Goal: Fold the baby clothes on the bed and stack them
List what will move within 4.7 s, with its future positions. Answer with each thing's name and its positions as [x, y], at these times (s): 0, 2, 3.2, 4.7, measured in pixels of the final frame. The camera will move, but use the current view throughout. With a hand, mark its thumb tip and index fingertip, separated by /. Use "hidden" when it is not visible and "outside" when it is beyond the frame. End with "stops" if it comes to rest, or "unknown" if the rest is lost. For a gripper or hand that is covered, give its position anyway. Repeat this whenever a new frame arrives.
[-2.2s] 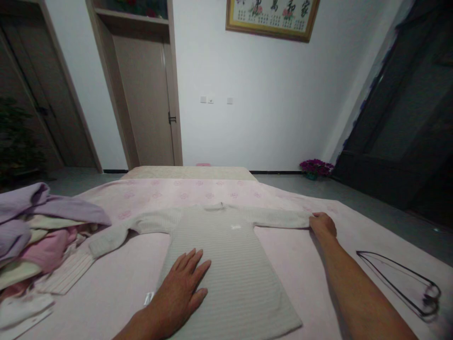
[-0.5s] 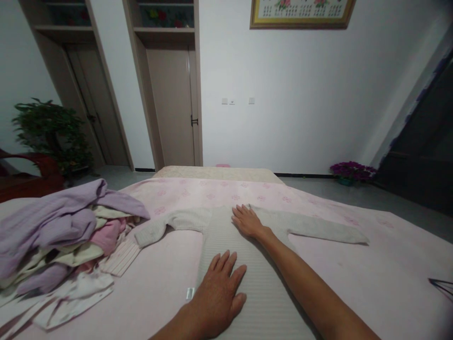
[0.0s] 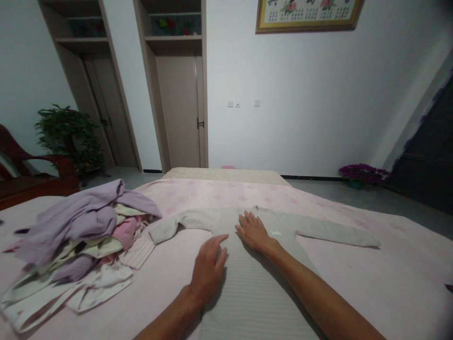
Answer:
left hand: [222, 248]/[226, 236] [156, 210]/[157, 204] [203, 218]/[201, 211] [238, 222]/[235, 212]
right hand: [238, 227]/[240, 217] [233, 249]/[232, 235] [270, 220]/[273, 213] [260, 219]/[261, 211]

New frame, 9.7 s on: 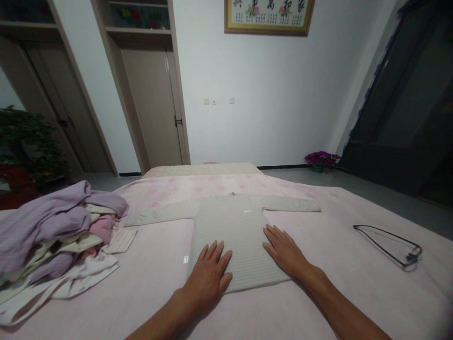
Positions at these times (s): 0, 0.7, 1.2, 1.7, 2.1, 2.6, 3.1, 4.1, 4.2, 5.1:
left hand: [230, 276]/[233, 252] [231, 276]/[233, 253] [231, 275]/[233, 253] [230, 275]/[233, 253] [223, 258]/[227, 249] [169, 218]/[168, 210] [167, 217]/[165, 212] [216, 222]/[212, 212] stops

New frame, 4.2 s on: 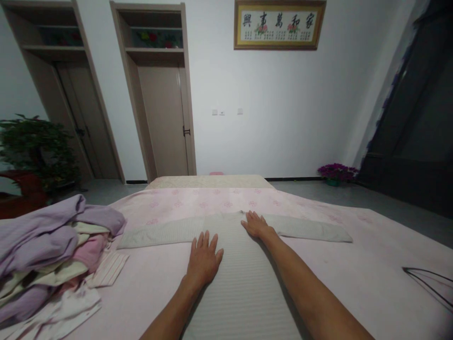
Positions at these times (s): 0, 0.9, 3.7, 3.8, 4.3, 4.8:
left hand: [221, 250]/[217, 236] [221, 250]/[217, 235] [192, 228]/[189, 225] [199, 235]/[196, 230] [185, 305]/[175, 320] [186, 325]/[185, 324]
right hand: [243, 222]/[248, 214] [234, 223]/[241, 212] [236, 268]/[237, 249] [236, 269]/[237, 250] [233, 260]/[234, 254] [229, 223]/[230, 224]

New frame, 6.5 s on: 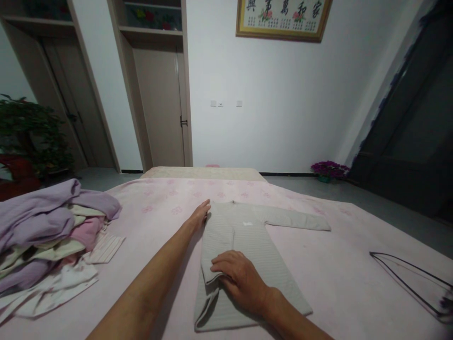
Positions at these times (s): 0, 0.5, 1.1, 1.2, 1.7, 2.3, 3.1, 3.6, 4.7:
left hand: [217, 206]/[216, 201] [214, 213]/[215, 207] [209, 314]/[218, 282] [212, 332]/[220, 291] [222, 318]/[224, 317] [204, 241]/[209, 234] [218, 217]/[210, 207] [227, 234]/[222, 221] [234, 290]/[236, 264]
right hand: [219, 280]/[211, 274] [224, 283]/[216, 279] [228, 265]/[222, 265] [229, 264]/[223, 264] [228, 278]/[219, 271] [221, 307]/[211, 295] outside/[196, 294] outside/[192, 311] [256, 268]/[254, 247]

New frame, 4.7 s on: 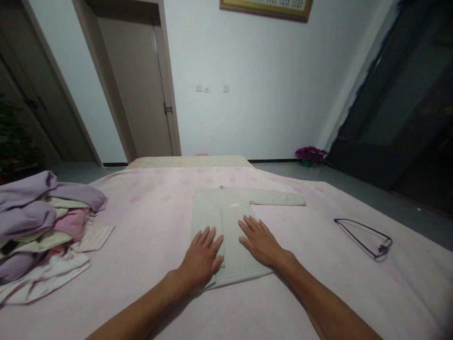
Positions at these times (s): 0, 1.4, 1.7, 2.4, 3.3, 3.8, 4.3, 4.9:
left hand: [221, 258]/[224, 238] [218, 248]/[221, 232] [216, 204]/[218, 205] unknown

